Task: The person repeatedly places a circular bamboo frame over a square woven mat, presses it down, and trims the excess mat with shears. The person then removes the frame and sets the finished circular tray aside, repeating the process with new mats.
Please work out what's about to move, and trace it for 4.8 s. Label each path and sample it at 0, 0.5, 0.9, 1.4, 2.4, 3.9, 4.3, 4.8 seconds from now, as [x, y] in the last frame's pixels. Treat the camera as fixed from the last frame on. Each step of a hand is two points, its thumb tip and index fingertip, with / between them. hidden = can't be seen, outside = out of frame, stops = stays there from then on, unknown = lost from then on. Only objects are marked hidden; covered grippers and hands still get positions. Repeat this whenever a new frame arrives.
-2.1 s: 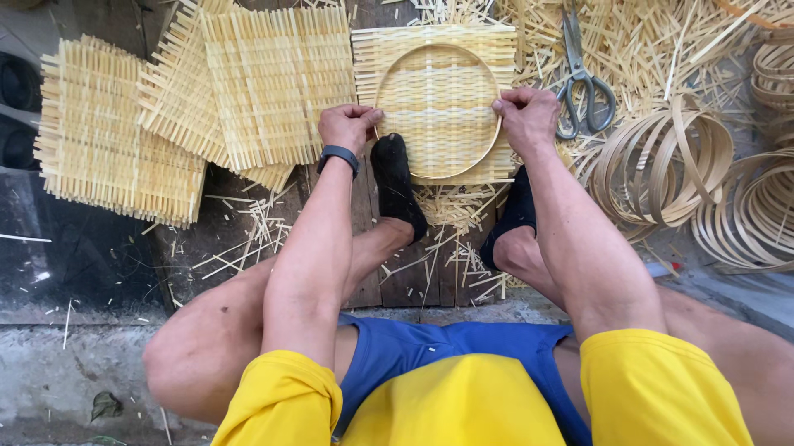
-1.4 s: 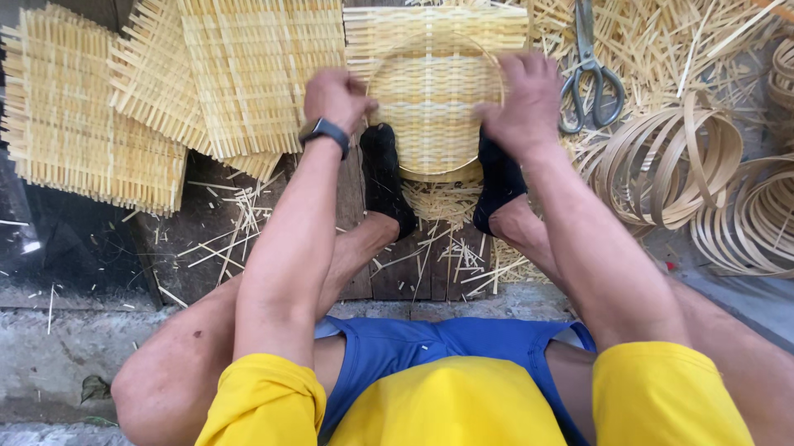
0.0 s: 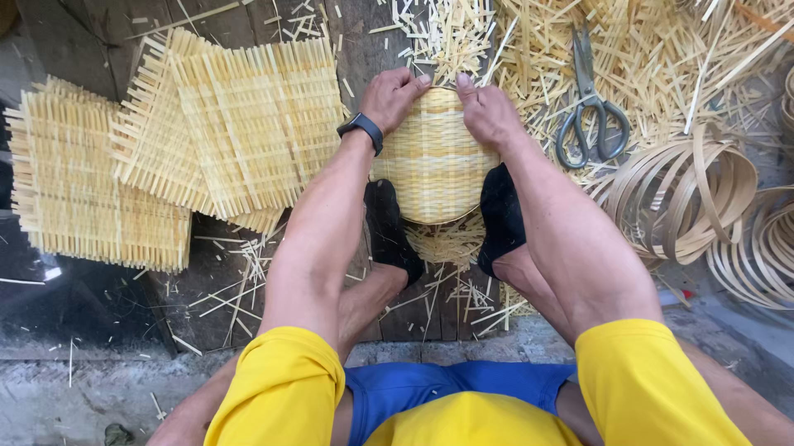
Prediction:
thin bamboo hoop: [434, 155] [437, 163] [470, 134] [424, 173] [447, 180] [463, 188] [460, 184] [456, 189]
woven bamboo mat: [434, 155] [437, 163] [473, 126] [423, 172] [447, 177] [457, 185] stops
round wooden mold: hidden hidden [469, 140] [426, 171] [450, 180] [464, 188] [461, 186] [457, 190]
large metal shears: [588, 102] [588, 102] [588, 102] [571, 128] [526, 162] [525, 147] [520, 143] [525, 150]
left hand: [428, 76]/[412, 98] [420, 79]/[402, 114] [441, 148]/[430, 142] [448, 200]/[386, 156] [479, 202]/[430, 150] [499, 205]/[468, 153] [485, 221]/[483, 161] [460, 231]/[490, 175]
right hand: [462, 75]/[484, 122] [474, 79]/[485, 118] [702, 155]/[728, 187] [559, 176]/[590, 155] [538, 178]/[559, 161] [549, 153]/[570, 151] [547, 157]/[571, 147] [542, 156]/[570, 149]

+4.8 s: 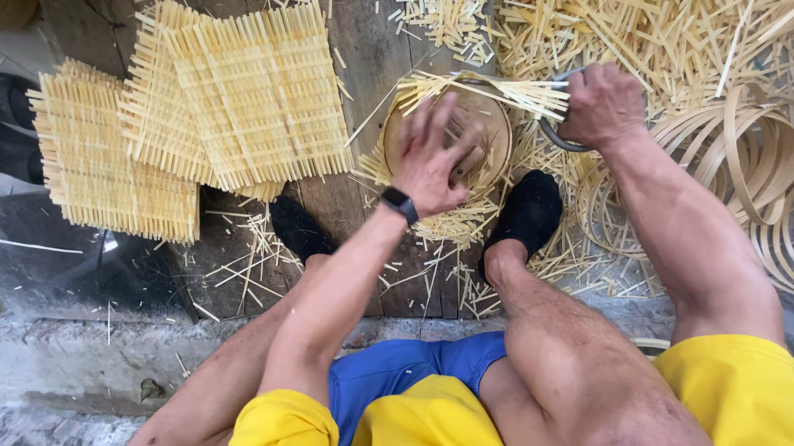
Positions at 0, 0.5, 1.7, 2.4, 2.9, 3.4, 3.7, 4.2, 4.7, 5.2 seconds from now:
thin bamboo hoop: [447, 140] [442, 141] [437, 145] [440, 146] [438, 149] [454, 152] [455, 153] [456, 159] [446, 134] [437, 125]
woven bamboo mat: [444, 140] [440, 141] [437, 142] [440, 145] [438, 149] [454, 152] [455, 153] [456, 159] [446, 134] [437, 125]
round wooden mold: [448, 141] [444, 142] [439, 146] [440, 148] [439, 151] [455, 154] [456, 156] [456, 162] [445, 135] [444, 130]
large metal shears: [531, 95] [529, 96] [516, 97] [511, 94] [619, 54] [605, 57] stops
left hand: [452, 185]/[479, 122] [459, 180]/[441, 107] [430, 190]/[461, 118] [457, 189]/[482, 134] [430, 130]/[419, 99] [433, 114]/[423, 98] [426, 109]/[415, 95] [405, 150]/[397, 146] [425, 183]/[428, 183] [408, 173]/[406, 171]
right hand: [551, 102]/[584, 92] [558, 101]/[587, 97] [558, 96]/[571, 93] [538, 109]/[568, 88] [570, 106]/[628, 82] [494, 111]/[502, 110] [496, 114]/[505, 111] [504, 152]/[509, 151] [491, 164]/[486, 172] [495, 152]/[508, 128]

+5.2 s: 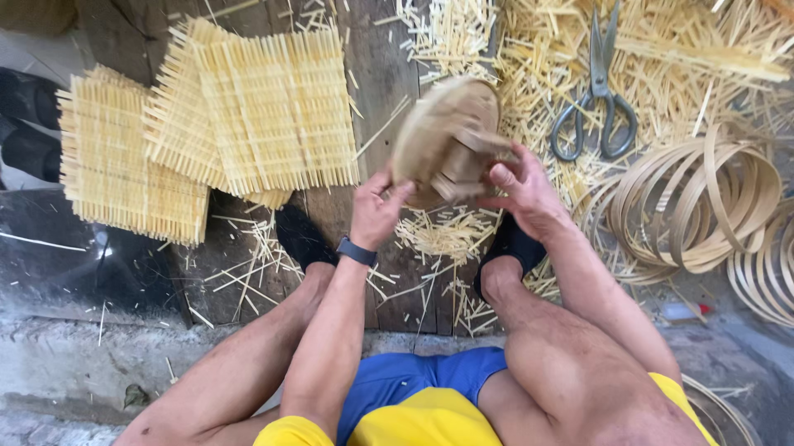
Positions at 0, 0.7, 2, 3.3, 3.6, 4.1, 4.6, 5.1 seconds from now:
thin bamboo hoop: [443, 140] [424, 134] hidden hidden hidden hidden hidden hidden
woven bamboo mat: [443, 140] [424, 134] hidden hidden hidden hidden hidden hidden
round wooden mold: [449, 145] [492, 164] [421, 152] hidden hidden hidden hidden hidden
woven bamboo mat: [277, 111] [277, 111] [269, 113] [437, 136] [430, 127] [433, 142] stops
thin bamboo hoop: hidden hidden hidden hidden hidden outside [531, 159] [462, 137]
left hand: [411, 185]/[409, 184] [367, 115]/[379, 121] [291, 159]/[278, 169] [372, 163]/[358, 145] [364, 152]/[335, 132] [368, 128]/[348, 107] [387, 108]/[412, 94] [348, 100]/[358, 135]
right hand: [495, 168]/[506, 148] [518, 175]/[502, 155] [471, 166]/[472, 149] [487, 167]/[491, 155] [641, 149]/[669, 142] [757, 196]/[788, 196] [734, 74]/[647, 110] [591, 70]/[575, 127]

